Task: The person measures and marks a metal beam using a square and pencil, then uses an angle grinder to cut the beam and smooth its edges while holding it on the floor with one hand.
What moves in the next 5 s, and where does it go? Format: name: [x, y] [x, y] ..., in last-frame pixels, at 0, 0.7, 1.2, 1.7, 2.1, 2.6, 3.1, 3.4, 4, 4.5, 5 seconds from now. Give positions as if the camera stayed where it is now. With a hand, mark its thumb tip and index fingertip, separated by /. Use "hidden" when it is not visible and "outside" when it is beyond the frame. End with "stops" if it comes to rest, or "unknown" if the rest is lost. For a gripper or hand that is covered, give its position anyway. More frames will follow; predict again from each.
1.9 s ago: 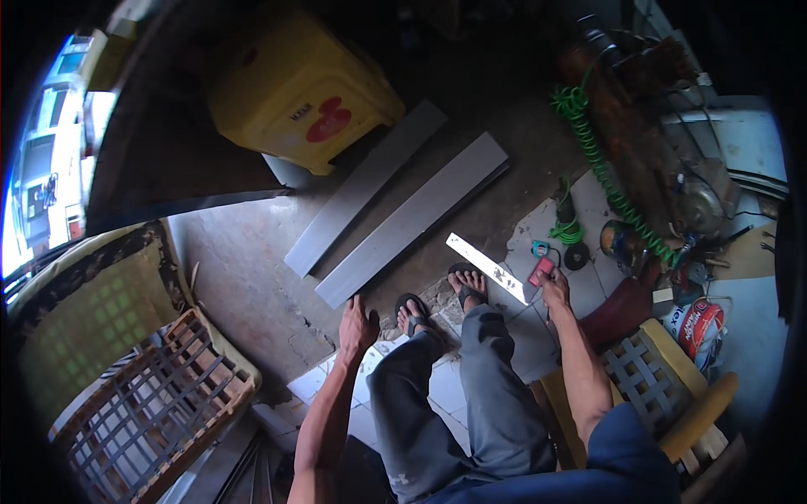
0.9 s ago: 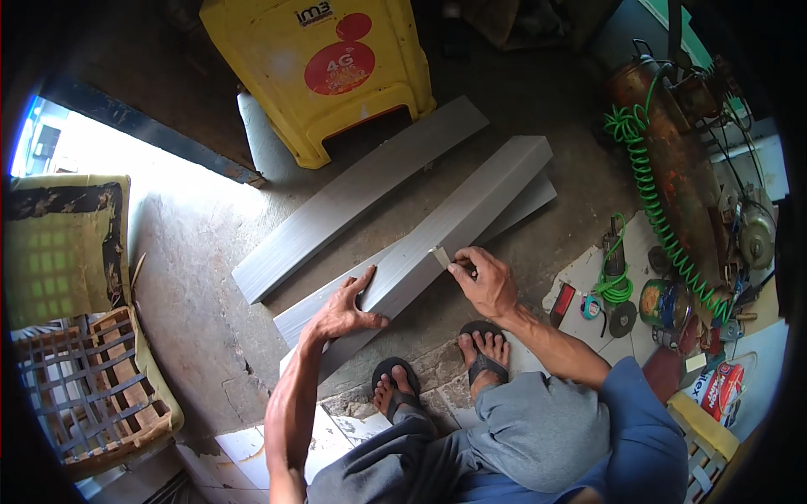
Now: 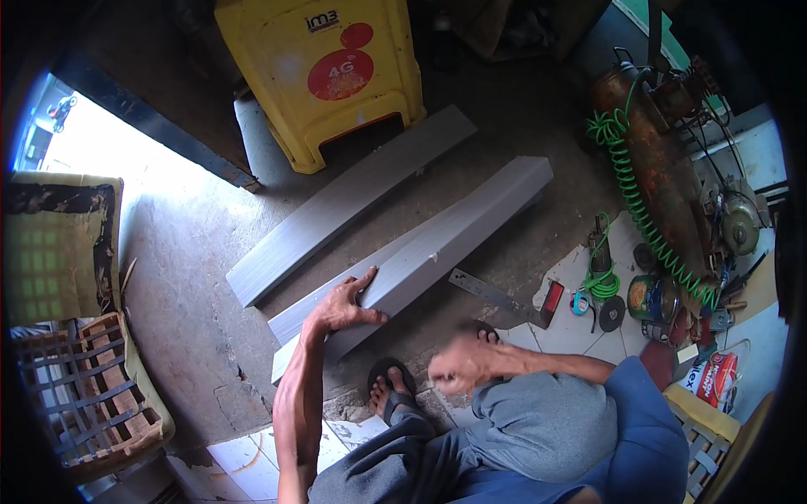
grey rectangular metal beam: [422, 258] [404, 252] stops
steel try square with red handle: [504, 300] [504, 300] [504, 300] [504, 300] [504, 300] [504, 300] [504, 300] [504, 300] [504, 300] [504, 299] [479, 320]
small pale scrap of tape: [448, 287] [473, 344] [452, 361] [450, 363] [444, 359] [436, 355] [439, 348] [438, 344] [436, 343] [468, 303] [499, 262]
left hand: [380, 322]/[369, 265] [376, 298]/[368, 248] [421, 375]/[417, 359] [388, 338]/[380, 316] [458, 356]/[463, 341] [430, 357]/[428, 337] [433, 351]/[430, 346] [430, 343]/[430, 339] [435, 343]/[432, 340] [427, 357]/[418, 355] [437, 355]/[432, 339]
right hand: [442, 361]/[442, 355] [464, 338]/[456, 318] [446, 362]/[443, 357] [447, 359]/[443, 357] [447, 350]/[442, 342] [444, 351]/[441, 346] [439, 346]/[439, 335] [439, 343]/[437, 335] [441, 337]/[445, 339] [511, 310]/[512, 293] [509, 337]/[513, 323]

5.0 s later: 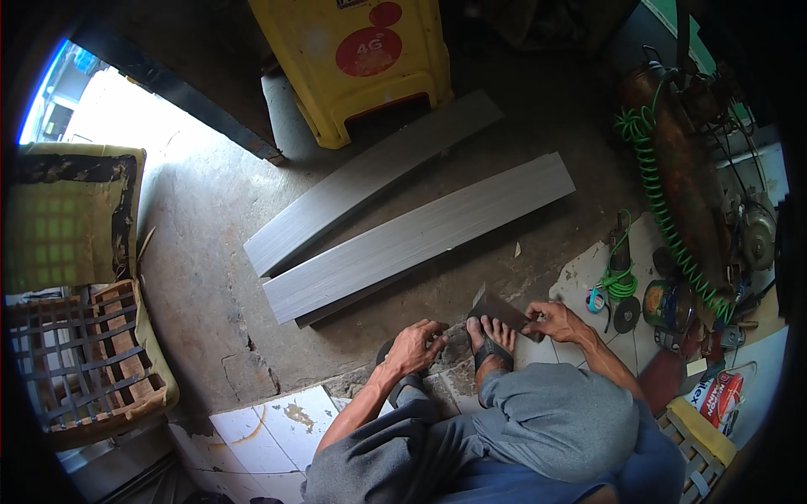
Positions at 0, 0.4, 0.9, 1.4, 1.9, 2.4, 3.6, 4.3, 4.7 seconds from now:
grey rectangular metal beam: [421, 233] [421, 233] [421, 233] [421, 233] [421, 233] [421, 233] [421, 233] [416, 221] [386, 168]
steel try square with red handle: [494, 306] [441, 264] [404, 233] [409, 226] [409, 225] [407, 224] [411, 226] [505, 192] [501, 201]
dark pencil: hidden hidden [449, 273] [448, 271] [456, 271] [440, 225] [460, 289] hidden hidden
left hand: [448, 338]/[446, 322] [458, 339]/[454, 304] [410, 301]/[402, 264] [417, 296]/[412, 236] [410, 292]/[413, 237] [407, 294]/[412, 238] [409, 294]/[411, 238] [391, 261]/[387, 206] [369, 211]/[359, 163]
right hand: [523, 327]/[528, 313] [450, 277]/[434, 271] [428, 269]/[425, 280] [428, 263]/[426, 273] [436, 261]/[440, 270] [433, 220]/[431, 212] [441, 281]/[458, 291] [515, 229]/[511, 243] [515, 246]/[510, 257]

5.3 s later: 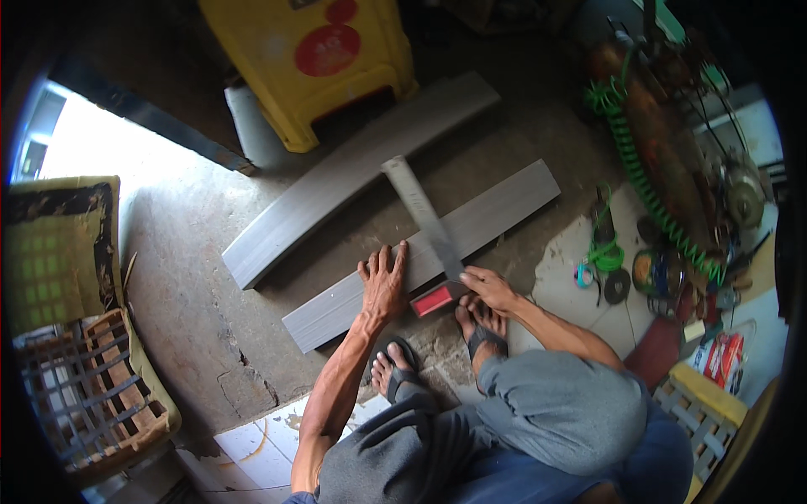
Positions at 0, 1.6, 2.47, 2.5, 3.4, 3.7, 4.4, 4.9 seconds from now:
steel try square with red handle: [431, 229] [413, 249] [409, 245] [408, 246] [409, 252] [409, 266] [455, 306] [501, 297]
green angle grinder with green cord: [604, 239] [604, 239] [604, 239] [604, 239] [604, 239] [604, 239] [602, 234] [560, 209]
dark pencil: hidden [468, 249] [435, 249] [434, 250] [509, 287] [559, 308] stops
left hand: [406, 289]/[399, 237] [419, 309]/[422, 253] [420, 310]/[423, 254] [420, 310]/[423, 254] [423, 306]/[422, 268] [421, 322]/[422, 298] [445, 348]/[451, 336] [565, 285]/[529, 209]
right hand: [462, 269]/[460, 277] [455, 235]/[455, 251] [427, 239]/[427, 234] [430, 243]/[429, 238] [507, 302]/[508, 281] [557, 320]/[565, 295] [590, 238]/[609, 223] [557, 224]/[559, 189]

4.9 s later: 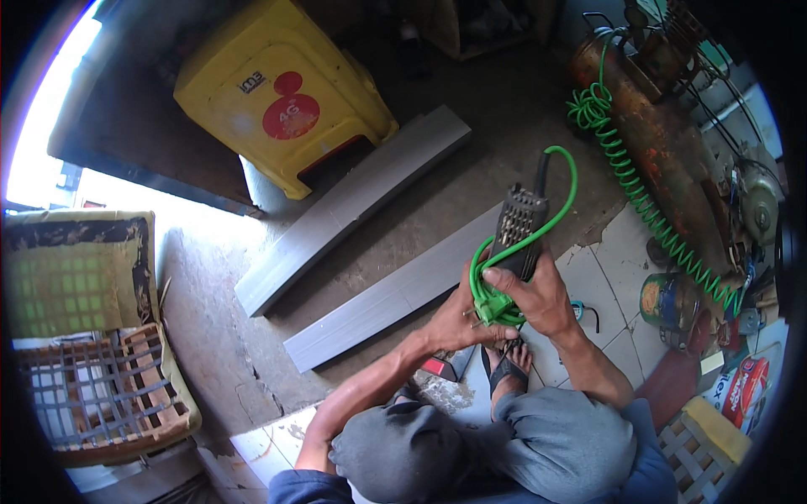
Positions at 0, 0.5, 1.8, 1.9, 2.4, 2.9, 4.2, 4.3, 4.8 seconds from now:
grey rectangular metal beam: [349, 200] [349, 200] [349, 200] [349, 200] [349, 200] [349, 200] [352, 211] [351, 211] [396, 157]
green angle grinder with green cord: [511, 252] [468, 334] [330, 325] [315, 320] [223, 296] [235, 319] [352, 362] [354, 360] [359, 360]
left hand: [515, 332]/[489, 250] [434, 370]/[439, 271] [305, 341]/[302, 284] [283, 334]/[286, 291] [205, 306]/[198, 278] [208, 320]/[200, 292] [344, 374]/[332, 349] [347, 372]/[335, 346] [351, 378]/[340, 349]
right hand: [494, 272]/[513, 229] [601, 223]/[579, 209] [680, 259]/[664, 276] [711, 272]/[698, 281] [685, 319]/[705, 322] [436, 318]/[433, 309] [367, 218]/[364, 214] [368, 218]/[364, 213] [433, 210]/[429, 193]

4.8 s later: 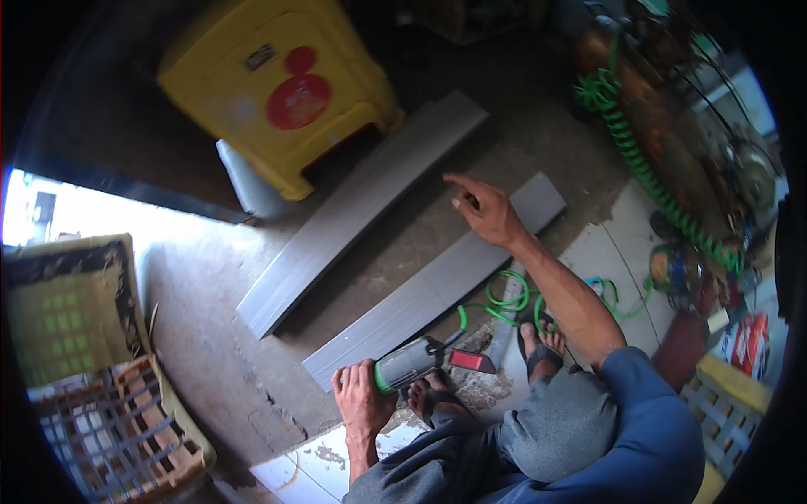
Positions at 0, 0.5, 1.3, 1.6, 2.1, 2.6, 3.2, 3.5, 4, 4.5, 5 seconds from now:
green angle grinder with green cord: [395, 369] [388, 346] [510, 231] [512, 242] [514, 260] [516, 280] [607, 230] [576, 246] [539, 242] [588, 241] [506, 268]
left hand: [388, 389]/[373, 361] [384, 367]/[372, 332] [484, 260]/[469, 201] [483, 261]/[472, 226] [466, 278]/[452, 246] [498, 280]/[515, 253] [590, 323]/[567, 258] [600, 335]/[540, 262] [551, 327]/[516, 269] [416, 332]/[387, 278] [430, 312]/[418, 271]
right hand: [461, 199]/[454, 181] [639, 279]/[642, 273] unknown

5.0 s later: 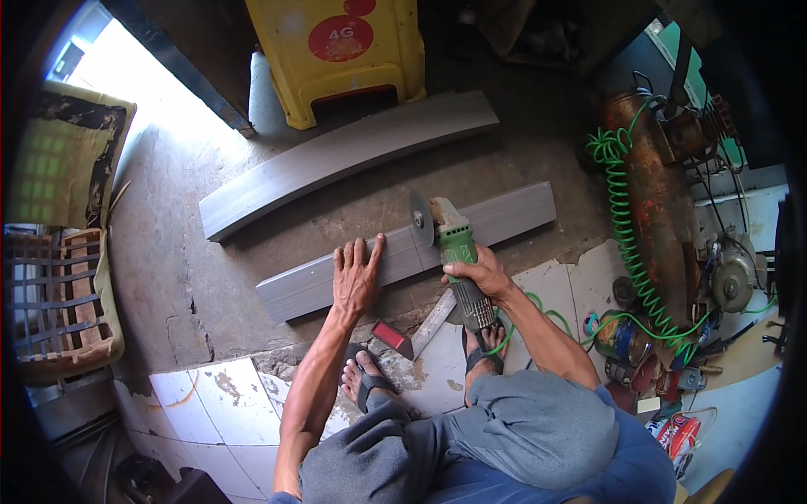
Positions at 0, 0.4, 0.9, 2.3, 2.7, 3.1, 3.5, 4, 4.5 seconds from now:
green angle grinder with green cord: [460, 258] [446, 258] [452, 272] stops
left hand: [374, 279]/[378, 233] [372, 292]/[368, 240] stops
right hand: [448, 264]/[449, 257] [435, 267]/[437, 252] [441, 286]/[443, 255] [441, 294]/[442, 265] [441, 293]/[441, 265] [441, 294]/[441, 266] [441, 293]/[438, 265] [440, 289]/[439, 266] [438, 286]/[439, 267]

